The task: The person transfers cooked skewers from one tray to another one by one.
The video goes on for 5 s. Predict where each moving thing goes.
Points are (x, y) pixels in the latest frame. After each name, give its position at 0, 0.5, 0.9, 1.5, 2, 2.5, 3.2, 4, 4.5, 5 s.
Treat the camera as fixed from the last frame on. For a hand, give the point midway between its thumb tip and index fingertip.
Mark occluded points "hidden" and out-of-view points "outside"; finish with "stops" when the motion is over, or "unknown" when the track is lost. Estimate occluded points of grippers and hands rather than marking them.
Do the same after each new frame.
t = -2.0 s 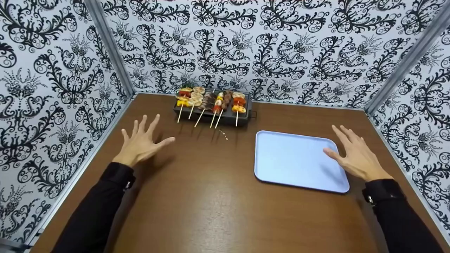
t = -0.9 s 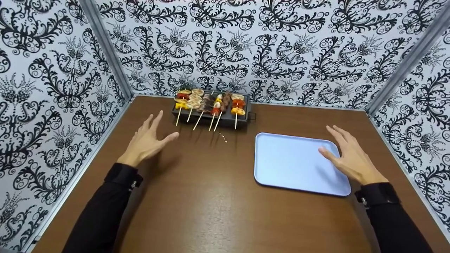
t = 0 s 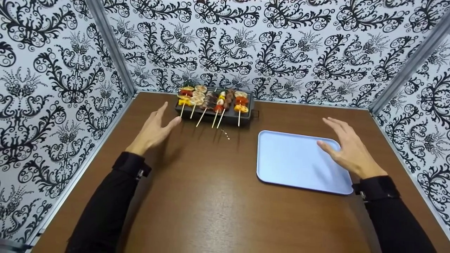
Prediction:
left hand: (173, 111) (174, 110) (176, 110) (178, 112) stops
right hand: (322, 133) (315, 131) (311, 130) (302, 128) (294, 128) (287, 128) (278, 130) (275, 131) (281, 131) (289, 131)

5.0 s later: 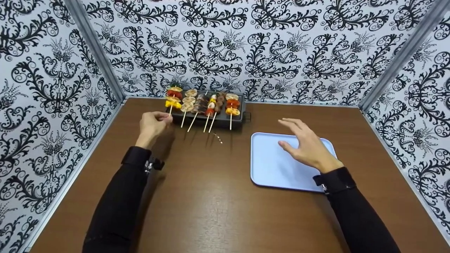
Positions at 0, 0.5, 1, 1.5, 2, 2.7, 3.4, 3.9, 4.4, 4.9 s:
skewer with green, red and yellow peppers: (174, 98) (176, 96) (180, 97) (185, 99) (191, 102) (201, 104) (215, 109) (224, 112) (231, 117) (239, 121)
left hand: (172, 118) (174, 120) (177, 123) (180, 127) (185, 132) (193, 135) (208, 142) (216, 147) (224, 152) (231, 155)
right hand: (281, 133) (289, 136) (297, 138) (305, 140) (312, 141) (319, 143) (328, 148) (329, 152) (335, 158) (336, 158)

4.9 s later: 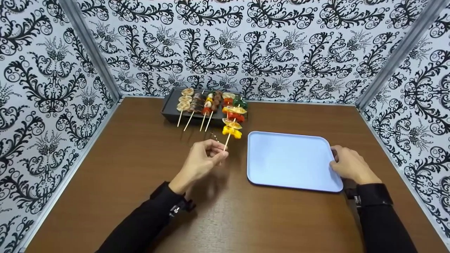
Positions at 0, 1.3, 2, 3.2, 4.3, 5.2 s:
skewer with green, red and yellow peppers: (235, 120) (269, 135) (274, 140) (297, 146) (315, 156) (315, 157)
left hand: (227, 154) (263, 167) (271, 170) (300, 176) (321, 188) (321, 189)

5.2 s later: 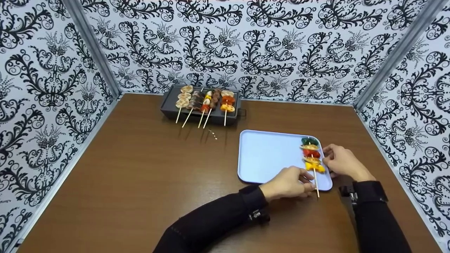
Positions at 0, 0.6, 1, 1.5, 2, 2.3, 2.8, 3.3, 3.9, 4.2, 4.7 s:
left hand: (316, 187) (308, 180) (298, 170) (295, 166) (282, 163) (273, 157) (256, 141) (234, 127) (211, 113) (200, 107) (184, 102)

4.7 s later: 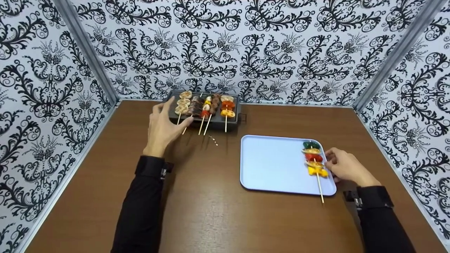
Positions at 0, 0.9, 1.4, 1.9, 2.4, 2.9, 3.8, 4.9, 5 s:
skewer with pale round grilled slices: (184, 103) (184, 103) (183, 103) (182, 103) (181, 98) (185, 91) (205, 90) (230, 101) (232, 102)
left hand: (184, 109) (176, 121) (178, 125) (181, 125) (182, 123) (185, 118) (202, 121) (225, 134) (227, 135)

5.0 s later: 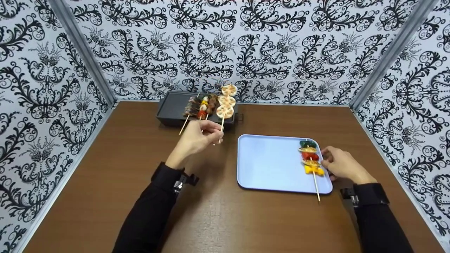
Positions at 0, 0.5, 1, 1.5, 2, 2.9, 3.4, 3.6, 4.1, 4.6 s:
skewer with pale round grilled slices: (227, 102) (239, 110) (252, 121) (261, 128) (269, 132) (286, 139) (292, 146) (293, 151) stops
left hand: (223, 135) (234, 142) (246, 152) (255, 159) (265, 164) (286, 171) (295, 179) (297, 182) (302, 187) (299, 186)

